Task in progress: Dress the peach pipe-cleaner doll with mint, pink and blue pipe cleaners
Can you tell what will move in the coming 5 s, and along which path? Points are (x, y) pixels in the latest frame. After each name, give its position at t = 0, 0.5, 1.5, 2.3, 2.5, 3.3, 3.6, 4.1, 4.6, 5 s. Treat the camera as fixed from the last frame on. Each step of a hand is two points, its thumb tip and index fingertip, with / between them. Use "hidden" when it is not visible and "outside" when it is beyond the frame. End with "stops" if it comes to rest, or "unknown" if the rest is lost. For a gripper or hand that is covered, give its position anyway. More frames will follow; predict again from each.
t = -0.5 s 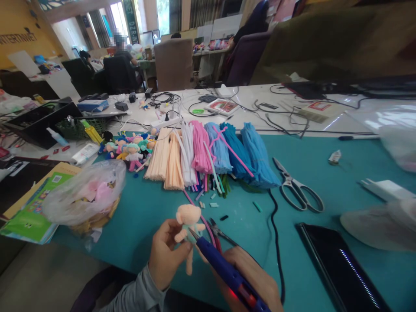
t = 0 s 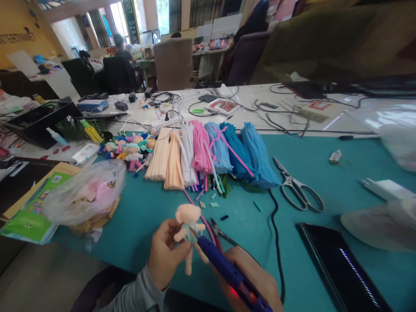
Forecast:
peach pipe-cleaner doll: (190, 231) (189, 230) (187, 228) (188, 230) (188, 231) (161, 218) (159, 215) (167, 220) (176, 226) (186, 234)
short mint pipe-cleaner piece: (202, 236) (202, 236) (202, 236) (202, 236) (202, 236) (202, 236) (202, 236) (202, 236) (205, 236) (190, 241)
blue hot glue gun: (229, 271) (229, 272) (233, 276) (238, 268) (247, 266) (268, 224) (263, 223) stops
left hand: (190, 239)/(182, 226) (190, 237)/(182, 226) (188, 236)/(179, 225) (185, 237)/(178, 225) (185, 235)/(181, 224) (161, 222)/(160, 209) (157, 218)/(156, 210) (168, 224)/(164, 215) (178, 233)/(172, 219) (191, 244)/(183, 229)
right hand: (215, 263)/(222, 273) (215, 266)/(219, 273) (220, 268)/(227, 284) (220, 262)/(229, 278) (229, 266)/(230, 269) (251, 219)/(256, 222) (274, 255)/(276, 250) (205, 240)/(205, 244) (209, 237)/(206, 245) (195, 242)/(194, 252)

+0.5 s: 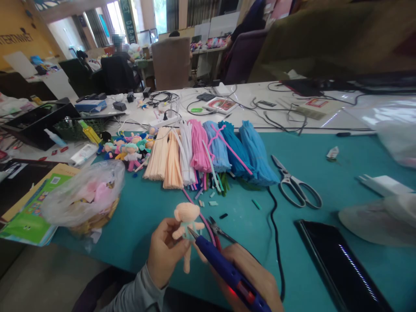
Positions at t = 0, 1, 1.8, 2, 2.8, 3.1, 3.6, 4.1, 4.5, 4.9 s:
peach pipe-cleaner doll: (188, 229) (186, 227) (187, 229) (187, 230) (161, 217) (158, 214) (166, 219) (175, 225) (186, 233) (187, 235)
short mint pipe-cleaner piece: (201, 235) (201, 235) (201, 235) (201, 235) (201, 235) (201, 235) (201, 235) (204, 234) (189, 240) (190, 241)
blue hot glue gun: (228, 270) (232, 274) (237, 266) (245, 264) (266, 221) (262, 221) stops
left hand: (189, 236)/(181, 225) (188, 235)/(179, 224) (184, 236)/(178, 224) (185, 234)/(180, 223) (161, 221)/(159, 209) (157, 217)/(155, 209) (168, 224)/(163, 214) (177, 232)/(172, 218) (190, 242)/(183, 228) (191, 244)/(184, 232)
right hand: (214, 264)/(218, 271) (219, 266)/(226, 282) (219, 260)/(228, 276) (228, 264)/(229, 267) (250, 217)/(255, 220) (273, 252)/(275, 247) (205, 239)/(205, 242) (208, 236)/(206, 243) (194, 241)/(194, 250) (197, 242)/(196, 252)

